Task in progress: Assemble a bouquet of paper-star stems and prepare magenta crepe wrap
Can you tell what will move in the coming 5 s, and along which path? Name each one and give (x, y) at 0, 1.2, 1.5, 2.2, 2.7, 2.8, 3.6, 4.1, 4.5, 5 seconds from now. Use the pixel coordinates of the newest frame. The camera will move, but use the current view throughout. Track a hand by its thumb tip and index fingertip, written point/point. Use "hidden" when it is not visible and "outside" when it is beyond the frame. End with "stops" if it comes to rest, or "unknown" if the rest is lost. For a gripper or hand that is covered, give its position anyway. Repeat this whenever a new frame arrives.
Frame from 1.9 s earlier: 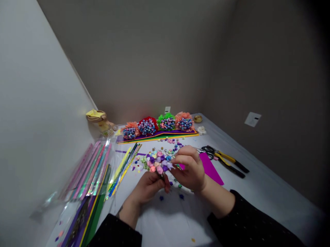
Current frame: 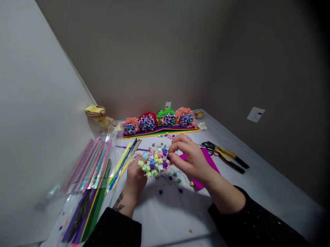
bouquet of pastel paper-star stems: (153, 164) (142, 152) (138, 153) (152, 150) (138, 154) (138, 157) (145, 161) (156, 161) (160, 162) (165, 169)
green foil star stem: hidden hidden (193, 167) (193, 167) (190, 168) (189, 168) (175, 158) (168, 173) (172, 177) (180, 171)
left hand: (147, 165)/(149, 169) (150, 160)/(150, 159) (153, 158)/(154, 157) (165, 165)/(168, 167) (148, 167)/(149, 171) (148, 172)/(149, 176) (157, 173)/(158, 175) (168, 174)/(171, 172) (170, 177)/(173, 177) (172, 186)/(177, 191)
right hand: (171, 152)/(171, 156) (175, 143)/(173, 146) (155, 167)/(151, 163) (163, 174)/(161, 184) (194, 165)/(191, 166) (191, 168)/(188, 169) (176, 161)/(182, 167) (169, 178)/(173, 185) (174, 178)/(178, 183) (184, 171)/(183, 170)

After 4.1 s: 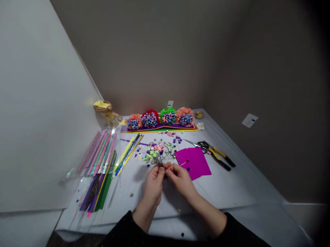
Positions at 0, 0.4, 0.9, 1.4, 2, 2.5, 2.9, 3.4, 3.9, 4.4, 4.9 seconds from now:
bouquet of pastel paper-star stems: (156, 156) (159, 157) (163, 162) (162, 164) (145, 161) (145, 163) (150, 161) (165, 165) (165, 167) (166, 171) (165, 175)
green foil star stem: (165, 166) (168, 169) (175, 165) hidden hidden hidden hidden hidden hidden hidden hidden
red foil star stem: (187, 161) (187, 161) (187, 161) (187, 161) (187, 161) (188, 161) (204, 151) (184, 169) (177, 168) (180, 175) (183, 183)
left hand: (165, 167)/(168, 165) (166, 169)/(170, 170) (168, 176)/(171, 180) (168, 178)/(170, 180) (153, 174)/(153, 176) (154, 176)/(154, 177) (158, 174)/(158, 175) (173, 183)/(174, 187) (173, 184)/(175, 189) (173, 187)/(176, 191) (172, 189)/(175, 195)
right hand: (166, 170)/(169, 175) (170, 170)/(173, 174) (178, 165)/(177, 164) (180, 167)/(184, 163) (193, 162)/(189, 159) (191, 161)/(187, 161) (206, 154)/(203, 152) (187, 168)/(185, 168) (179, 171)/(176, 166) (184, 173)/(181, 174) (186, 178)/(187, 178)

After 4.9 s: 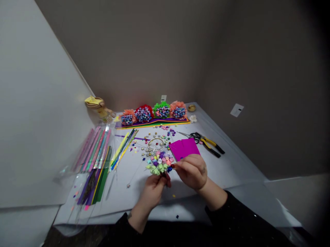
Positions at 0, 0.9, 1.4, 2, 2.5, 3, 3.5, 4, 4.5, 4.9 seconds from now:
bouquet of pastel paper-star stems: (159, 165) (141, 166) (145, 165) (159, 158) (157, 157) (159, 156) (137, 154) (132, 157) (138, 161) (148, 153)
red foil star stem: (173, 166) (154, 160) (157, 160) hidden hidden hidden hidden hidden hidden hidden
blue foil star stem: hidden (181, 159) (200, 143) (174, 160) (166, 154) (167, 155) hidden hidden hidden (152, 152)
red foil star stem: (169, 144) (169, 144) (169, 144) (169, 144) (169, 144) (169, 144) (169, 144) (170, 146) (177, 143) (177, 138)
left hand: (166, 176)/(169, 182) (146, 173)/(149, 173) (148, 173)/(150, 174) (165, 172)/(166, 175) (161, 171)/(162, 175) (164, 172)/(165, 176) (147, 166)/(148, 168) (141, 166)/(143, 167) (145, 168)/(148, 169) (155, 166)/(156, 167)
right hand: (177, 164)/(178, 163) (184, 159)/(180, 158) (203, 148)/(201, 147) (176, 160)/(175, 161) (170, 154)/(166, 154) (169, 157)/(168, 158) (188, 148)/(189, 142) (172, 149)/(173, 151) (178, 144)/(179, 147) (180, 138)/(181, 141)

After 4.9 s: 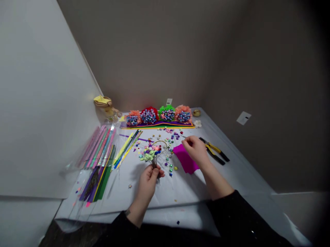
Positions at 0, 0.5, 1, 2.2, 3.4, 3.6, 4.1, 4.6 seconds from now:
bouquet of pastel paper-star stems: (152, 154) (161, 154) (162, 155) (166, 162) (163, 166) (164, 168) (163, 170) (163, 171)
blue foil star stem: (156, 154) (172, 151) (173, 150) (177, 159) (175, 164) stops
red foil star stem: (181, 141) (169, 161) (171, 163) (178, 164) (173, 173) (172, 179) (177, 176) (178, 175)
left hand: (158, 168)/(159, 168) (168, 168)/(170, 172) (170, 171)/(173, 172) (169, 174)/(173, 178) (167, 175)/(171, 179) (167, 176)/(171, 179) (160, 179)/(164, 177) (159, 178)/(164, 173)
right hand: (185, 141)/(185, 145) (169, 161)/(171, 166) (170, 163)/(171, 167) (183, 167)/(178, 166) (182, 166)/(180, 164) (183, 168)/(181, 164) (179, 179)/(180, 177) (180, 179)/(178, 175)

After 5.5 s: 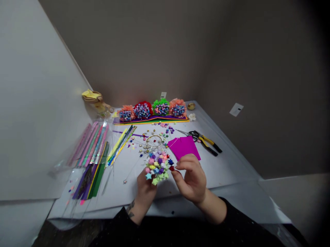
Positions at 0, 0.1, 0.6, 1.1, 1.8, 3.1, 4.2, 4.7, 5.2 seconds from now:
bouquet of pastel paper-star stems: (158, 168) (158, 168) (158, 167) (156, 159) (152, 153) (151, 155) (100, 157) (117, 154) (122, 148)
blue foil star stem: (171, 162) (171, 162) (171, 162) (167, 153) (160, 148) (161, 151) hidden hidden hidden
red foil star stem: (172, 168) (172, 168) (170, 168) (165, 157) (156, 151) (175, 158) (185, 139) stops
left hand: (156, 174)/(158, 168) (156, 174)/(158, 168) (155, 174)/(159, 169) (158, 168)/(161, 171) (161, 167)/(162, 170) (154, 166)/(157, 166) (117, 164)/(117, 166) (129, 161)/(130, 162) (132, 158)/(133, 158)
right hand: (175, 171)/(176, 169) (175, 170)/(176, 169) (174, 170)/(174, 168) (174, 163)/(171, 159) (172, 160)/(169, 159) (180, 157)/(181, 162) (151, 146)/(154, 149) (151, 144)/(152, 145) (157, 138)/(160, 141)

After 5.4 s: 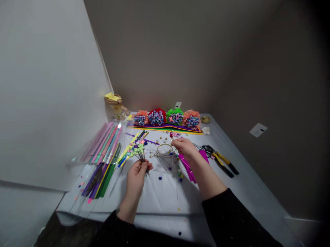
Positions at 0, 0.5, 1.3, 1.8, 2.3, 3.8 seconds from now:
bouquet of pastel paper-star stems: (138, 150) (136, 148) (154, 143) (160, 154) (160, 163) (164, 161)
blue foil star stem: hidden hidden (163, 135) (172, 152) (175, 161) (175, 158)
red foil star stem: (172, 143) (167, 136) (173, 140) (177, 159) (184, 172) (185, 169)
gold foil star stem: (179, 172) (170, 197) stops
left hand: (147, 162)/(147, 162) (146, 160)/(145, 160) (164, 156)/(164, 157) (170, 166)/(171, 169) (162, 168)/(161, 169) (165, 170)/(169, 172)
right hand: (171, 143)/(175, 146) (168, 140)/(175, 141) (174, 147)/(174, 152) (178, 163)/(175, 165) (178, 170)/(177, 172) (184, 168)/(182, 167)

